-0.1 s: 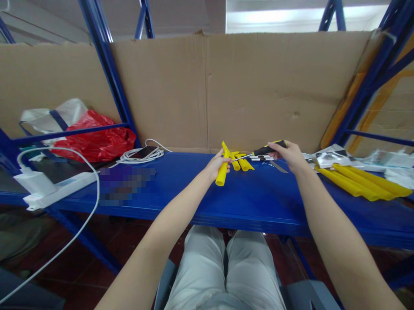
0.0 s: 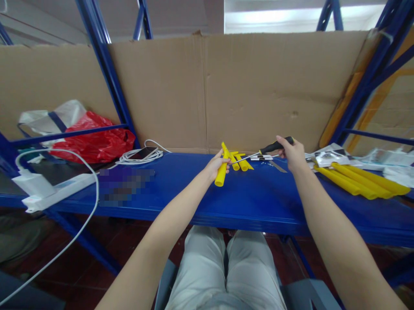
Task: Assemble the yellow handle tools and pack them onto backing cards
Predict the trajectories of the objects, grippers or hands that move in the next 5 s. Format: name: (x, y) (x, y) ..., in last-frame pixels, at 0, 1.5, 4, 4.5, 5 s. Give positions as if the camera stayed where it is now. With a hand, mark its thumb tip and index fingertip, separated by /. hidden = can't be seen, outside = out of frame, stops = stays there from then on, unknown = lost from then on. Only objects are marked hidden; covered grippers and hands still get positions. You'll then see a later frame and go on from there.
black and yellow screwdriver: (264, 151) (280, 149) (271, 147) (269, 147) (267, 147)
left hand: (230, 162)/(224, 148) (228, 166)/(224, 153) (225, 165)/(222, 153) stops
right hand: (275, 135)/(281, 143) (306, 139)/(308, 144) (294, 135)/(295, 143) unknown

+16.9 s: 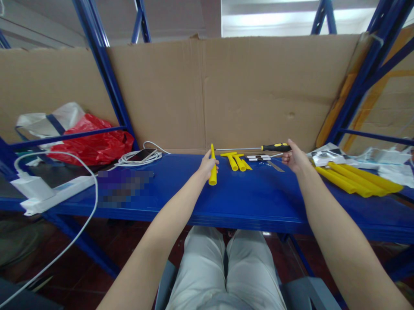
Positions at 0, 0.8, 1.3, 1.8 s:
black and yellow screwdriver: (259, 148) (260, 148) (253, 155) (248, 164)
right hand: (287, 136)/(286, 147) (287, 141)/(282, 146) (278, 146)/(274, 150) (265, 157)/(264, 160)

